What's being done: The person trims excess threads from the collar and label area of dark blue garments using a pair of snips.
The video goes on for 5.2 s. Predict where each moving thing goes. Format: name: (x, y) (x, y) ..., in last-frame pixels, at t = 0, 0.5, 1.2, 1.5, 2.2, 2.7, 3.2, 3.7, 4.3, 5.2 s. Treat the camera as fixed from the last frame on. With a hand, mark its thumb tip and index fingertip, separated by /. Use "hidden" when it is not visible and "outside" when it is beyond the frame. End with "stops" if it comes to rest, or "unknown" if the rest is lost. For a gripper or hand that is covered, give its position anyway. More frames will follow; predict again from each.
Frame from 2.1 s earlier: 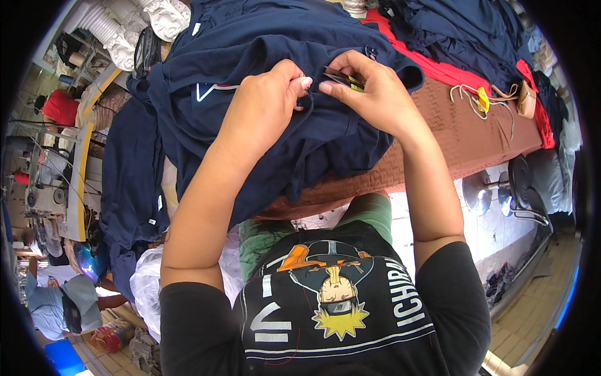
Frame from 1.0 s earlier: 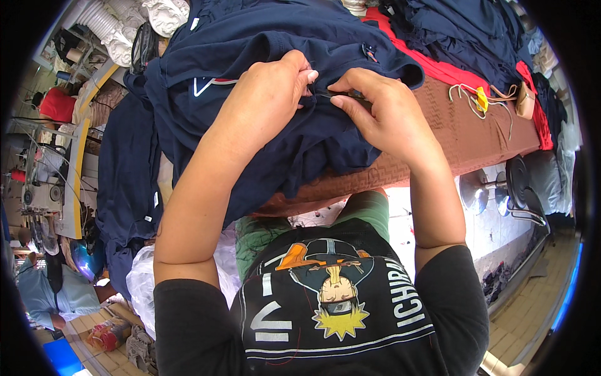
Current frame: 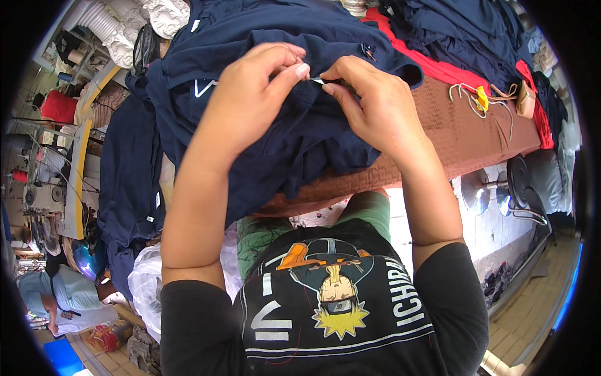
thread snips with yellow-green handles: (338, 84) (359, 97) (344, 117) (346, 114) (351, 116) (353, 119) (355, 118) (359, 115) (361, 115) (355, 115)
left hand: (301, 66)/(297, 79) (309, 117)/(301, 96) (300, 103)/(303, 105) (294, 112)/(300, 106) (300, 107)/(304, 98) (303, 118)/(307, 108) (312, 114)/(312, 105) (316, 115)/(316, 110) (317, 107)/(317, 108) (323, 106)/(321, 104)
right hand: (333, 89)/(339, 76) (333, 100)/(329, 83) (327, 121)/(323, 107) (327, 119)/(323, 103) (331, 120)/(327, 104) (331, 121)/(326, 106) (334, 119)/(331, 107) (340, 127)/(346, 108) (345, 124)/(350, 110) (343, 125)/(344, 111)

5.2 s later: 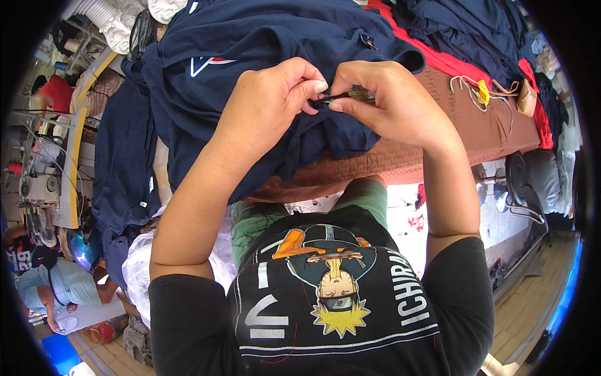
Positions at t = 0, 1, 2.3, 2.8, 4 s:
thread snips with yellow-green handles: (354, 95) (351, 82) (349, 112) (353, 109) (348, 99)
left hand: (320, 85)/(318, 84) (288, 85)/(283, 113) (300, 115)/(303, 105) (300, 110)/(303, 106) (307, 104)/(306, 101)
right hand: (341, 105)/(343, 91) (334, 90)/(336, 74) (328, 119)/(329, 99) (328, 117)/(329, 98) (330, 111)/(334, 99)

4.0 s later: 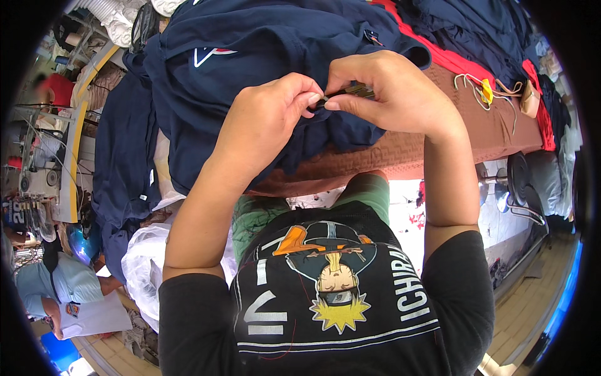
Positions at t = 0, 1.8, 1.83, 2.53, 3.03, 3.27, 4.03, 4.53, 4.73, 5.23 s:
thread snips with yellow-green handles: (354, 91) (350, 84) (348, 79) (362, 94) (327, 92) (384, 73) (364, 76) (373, 86) (354, 87) (367, 104)
left hand: (313, 96)/(312, 93) (292, 90)/(286, 71) (291, 87)/(285, 69) (282, 77)/(287, 78) (301, 112)/(299, 104) (240, 297)/(257, 174) (278, 86)/(279, 66) (286, 91)/(291, 80) (294, 96)/(294, 80) (288, 92)/(292, 79)
right hand: (336, 103)/(340, 91) (338, 90)/(321, 68) (334, 86)/(320, 64) (336, 94)/(330, 80) (327, 100)/(333, 85) (363, 86)/(363, 56) (333, 78)/(326, 62) (325, 83)/(326, 62) (315, 88)/(321, 76) (343, 119)/(346, 83)

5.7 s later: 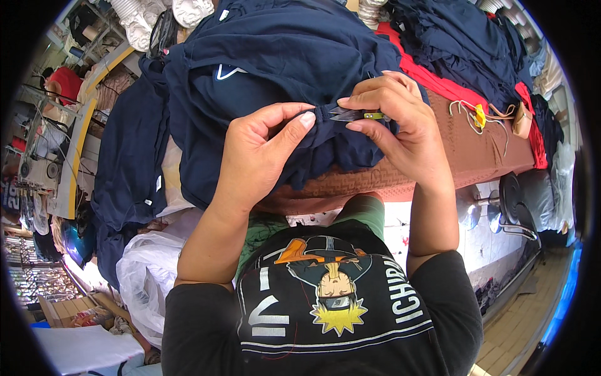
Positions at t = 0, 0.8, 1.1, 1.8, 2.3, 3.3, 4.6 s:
thread snips with yellow-green handles: (366, 115) (372, 113) (369, 113) (376, 109) (407, 117) (425, 106) (369, 127)
navy shirt with triangle logo: (295, 100) (295, 101) (295, 101) (296, 103) (297, 102) (309, 85) (312, 97)
left hand: (310, 119)/(315, 111) (314, 124)/(318, 116) (322, 134)/(320, 120) (328, 138)/(326, 121) (216, 70)/(249, 71) (297, 43)/(303, 46) (330, 93)/(329, 87)
right hand: (354, 125)/(349, 106) (360, 121)/(355, 103) (358, 124)/(352, 106) (357, 127)/(352, 107) (372, 108)/(371, 83) (397, 94)/(396, 80) (362, 116)/(361, 107)

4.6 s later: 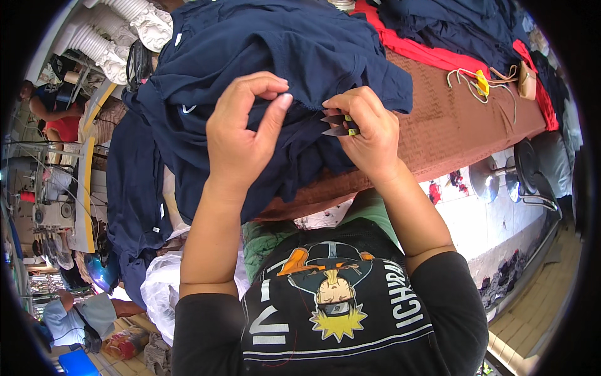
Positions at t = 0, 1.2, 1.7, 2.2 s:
thread snips with yellow-green handles: (347, 125) (355, 123) (356, 122) (350, 110)
left hand: (290, 100)/(285, 94) (298, 106)/(307, 91) (306, 111)/(306, 102) (300, 105)/(302, 98)

